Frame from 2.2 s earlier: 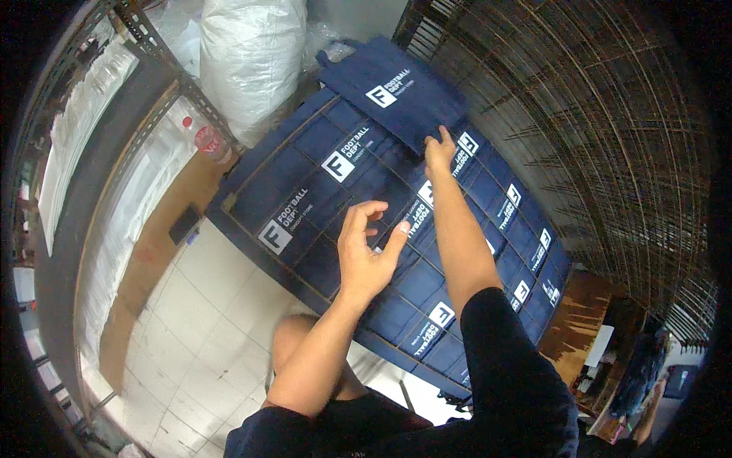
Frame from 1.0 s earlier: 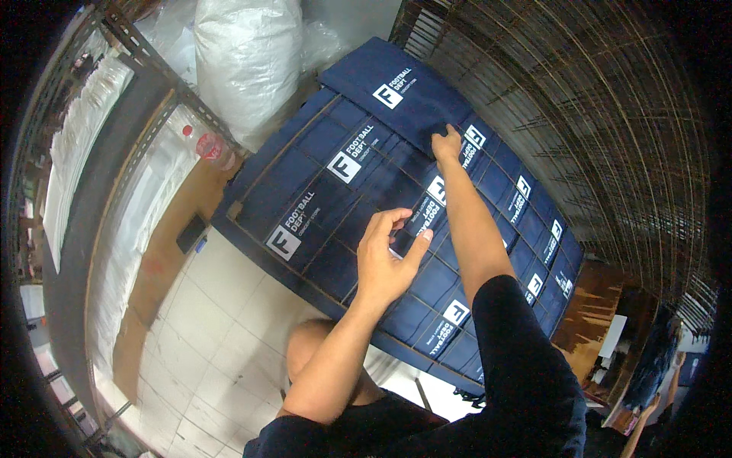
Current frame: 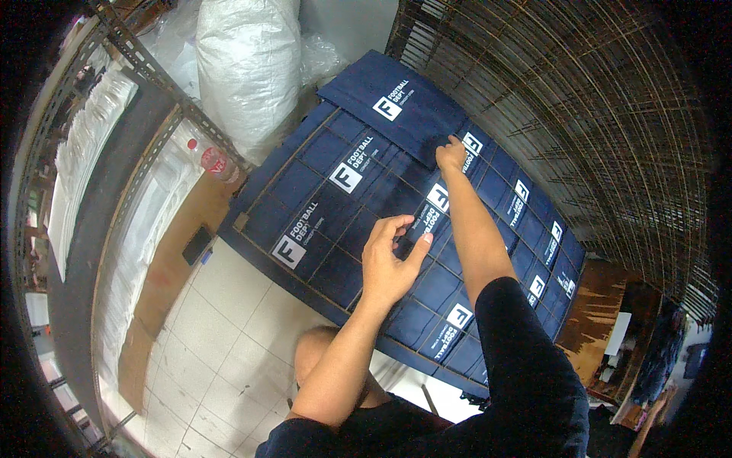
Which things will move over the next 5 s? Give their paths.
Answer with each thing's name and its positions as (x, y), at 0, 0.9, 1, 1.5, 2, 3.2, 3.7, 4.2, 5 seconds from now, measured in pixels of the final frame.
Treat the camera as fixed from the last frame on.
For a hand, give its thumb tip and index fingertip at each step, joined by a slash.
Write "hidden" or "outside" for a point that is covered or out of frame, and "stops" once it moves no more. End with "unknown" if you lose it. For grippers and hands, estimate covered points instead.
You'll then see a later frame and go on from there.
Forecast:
navy tote bag with white logo: hidden hidden hidden hidden hidden (678, 373) (679, 362) (673, 373) (578, 454)
left hand: (427, 236)/(412, 219) (413, 234)/(402, 217) (414, 237)/(403, 219) (465, 388)/(471, 373) (432, 430)/(428, 418) (436, 424)/(421, 414) (432, 418)/(416, 409) (428, 415)/(415, 407) (627, 425)/(642, 397)
right hand: (441, 148)/(449, 137) (567, 358)/(588, 347) (590, 382)/(607, 377) (593, 409)/(610, 410) (593, 402)/(611, 408) (618, 414)/(619, 410) (665, 373)/(669, 371) (671, 370)/(673, 367) unknown

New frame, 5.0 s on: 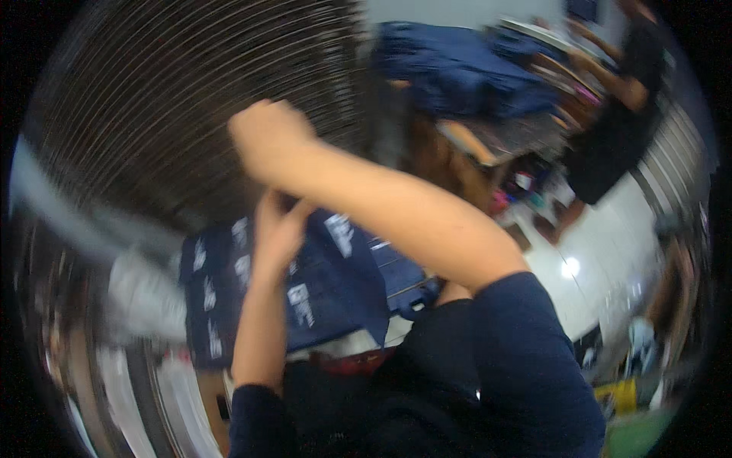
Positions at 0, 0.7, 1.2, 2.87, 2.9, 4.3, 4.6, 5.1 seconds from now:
navy tote bag with white logo: (343, 258) (268, 293) (230, 275) (223, 294) (223, 293) (204, 294) stops
left hand: (313, 192)/(300, 172) (223, 294)/(235, 283) (186, 291)/(197, 287) (209, 320)/(199, 327) (209, 320)/(199, 327) (244, 333)/(243, 326) (283, 342)/(284, 336) (315, 321)/(308, 312)
right hand: (259, 148)/(256, 141) (378, 286)/(358, 306) (277, 258)/(277, 251) (252, 299)/(255, 281) (254, 298)/(258, 281) (429, 172)/(432, 171) (529, 86)/(530, 83) (531, 84)/(524, 76)

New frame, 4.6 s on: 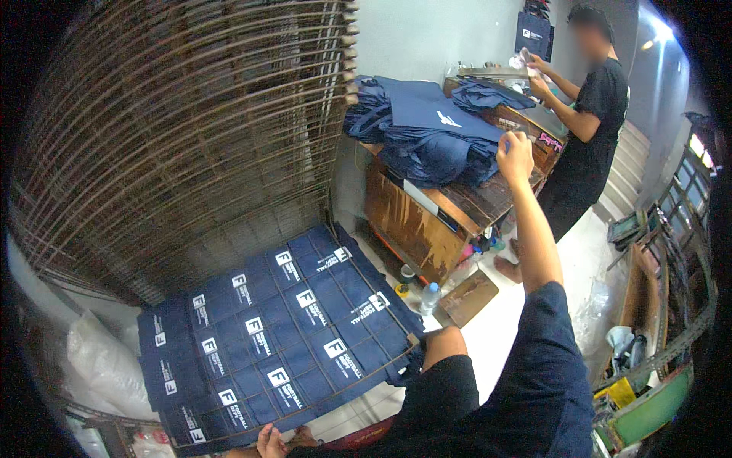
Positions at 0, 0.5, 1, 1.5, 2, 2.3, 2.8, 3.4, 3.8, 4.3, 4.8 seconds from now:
navy tote bag with white logo: (432, 111) (432, 109) (427, 195) (320, 296) (137, 355) (170, 420) (193, 429) (190, 429) stops
left hand: (276, 432)/(273, 424) (310, 410)/(299, 401) (377, 225)/(404, 217) (247, 294)/(244, 279) (95, 389)/(91, 378) (167, 448)/(155, 445) (196, 457)/outside (195, 454)/(183, 454) (194, 455)/(183, 455) outside outside
right hand: (501, 145)/(502, 142) (499, 141)/(493, 133) (522, 241)/(514, 222) (391, 333)/(380, 317) (198, 382)/(194, 347) (220, 422)/(213, 402) (237, 427)/(233, 415) (234, 425)/(234, 416) (253, 402)/(258, 395) (329, 341)/(333, 331) (494, 162)/(497, 162)

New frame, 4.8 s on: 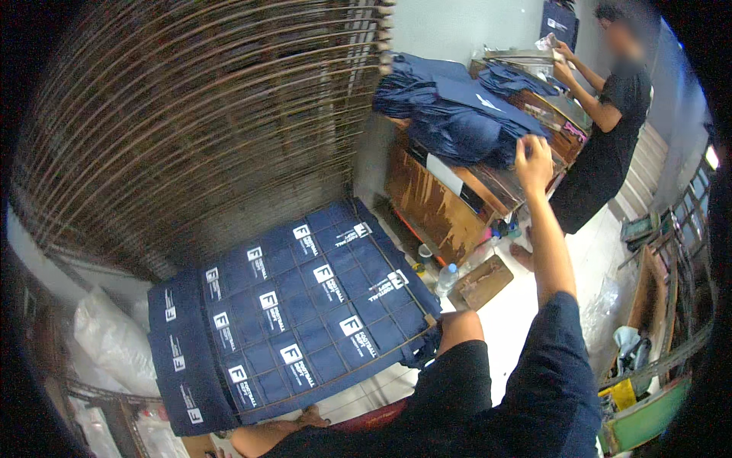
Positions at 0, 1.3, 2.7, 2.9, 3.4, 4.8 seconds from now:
navy tote bag with white logo: (478, 101) (396, 168) (289, 348) (255, 300) (224, 286) (215, 282)
left hand: (217, 449)/(209, 450) (376, 265)/(361, 213) (221, 388)/(210, 361) (192, 349)/(181, 329) (187, 322)/(178, 316) (186, 321)/(179, 319)
right hand: (520, 145)/(523, 146) (370, 38)/(374, 40) (383, 300)/(380, 288) (342, 261)/(340, 250) (272, 250)/(279, 243) (269, 246)/(285, 235)

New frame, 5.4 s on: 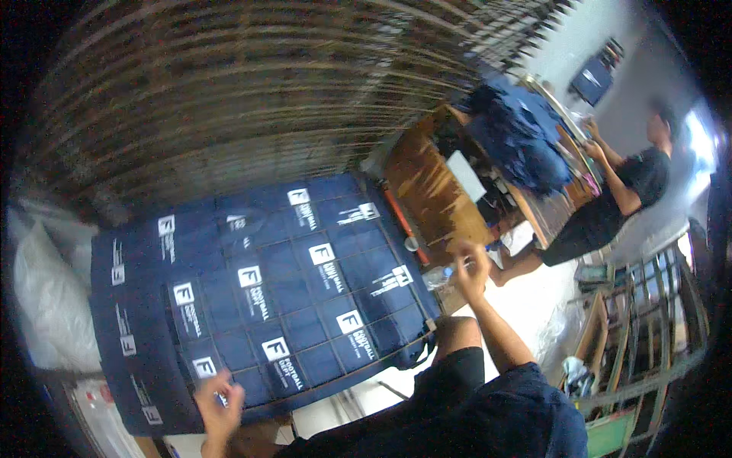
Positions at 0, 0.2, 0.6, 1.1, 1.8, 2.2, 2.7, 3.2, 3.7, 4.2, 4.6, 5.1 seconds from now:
navy tote bag with white logo: hidden (529, 110) (529, 110) (527, 103) (594, 244) (528, 304) (451, 356) (288, 396) (279, 290) (242, 232) (233, 225) (231, 224)
left hand: (235, 389)/(228, 382) (314, 421)/(306, 408) (318, 423)/(307, 417) (305, 429)/(292, 420) (478, 387)/(468, 321) (441, 426)/(408, 396) (522, 266)/(508, 230) outside/(197, 418) (230, 336)/(202, 291) (199, 264)/(192, 257) (193, 264)/(186, 255) (194, 264)/(185, 256)
right hand: (457, 252)/(461, 243) (553, 208)/(554, 209) (556, 149)/(555, 141) (540, 135)/(539, 128) (653, 124)/(641, 113) (628, 70)/(619, 36) (492, 328)/(459, 355) (398, 348)/(377, 338) (388, 241)/(382, 239) (322, 187)/(323, 184) (321, 181)/(319, 179) (318, 191)/(322, 183)

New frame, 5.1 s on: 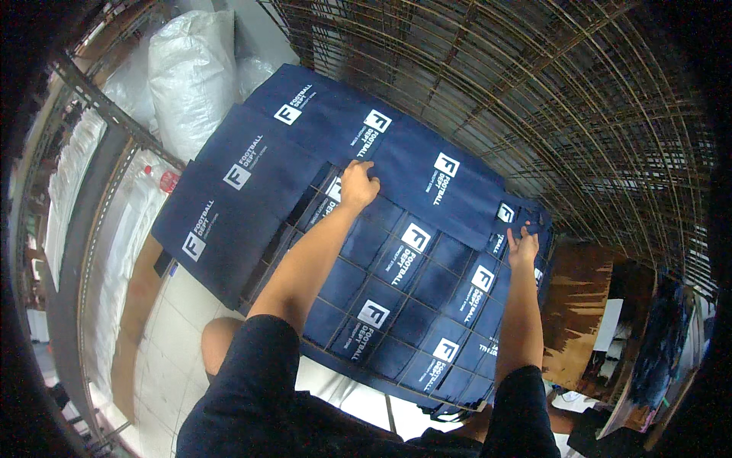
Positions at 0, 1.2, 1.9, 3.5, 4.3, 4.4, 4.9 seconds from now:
navy tote bag with white logo: hidden hidden (677, 344) outside (487, 381) (507, 342) (510, 233)
left hand: (375, 178)/(371, 163) (361, 367)/(371, 327) (358, 422)/(368, 397) unknown
right hand: (522, 226)/(529, 223) (577, 374)/(588, 369) (657, 378)/(662, 373) (464, 439)/(411, 440) (534, 410)/(544, 394) (571, 374)/(569, 368) (576, 284)/(581, 280)

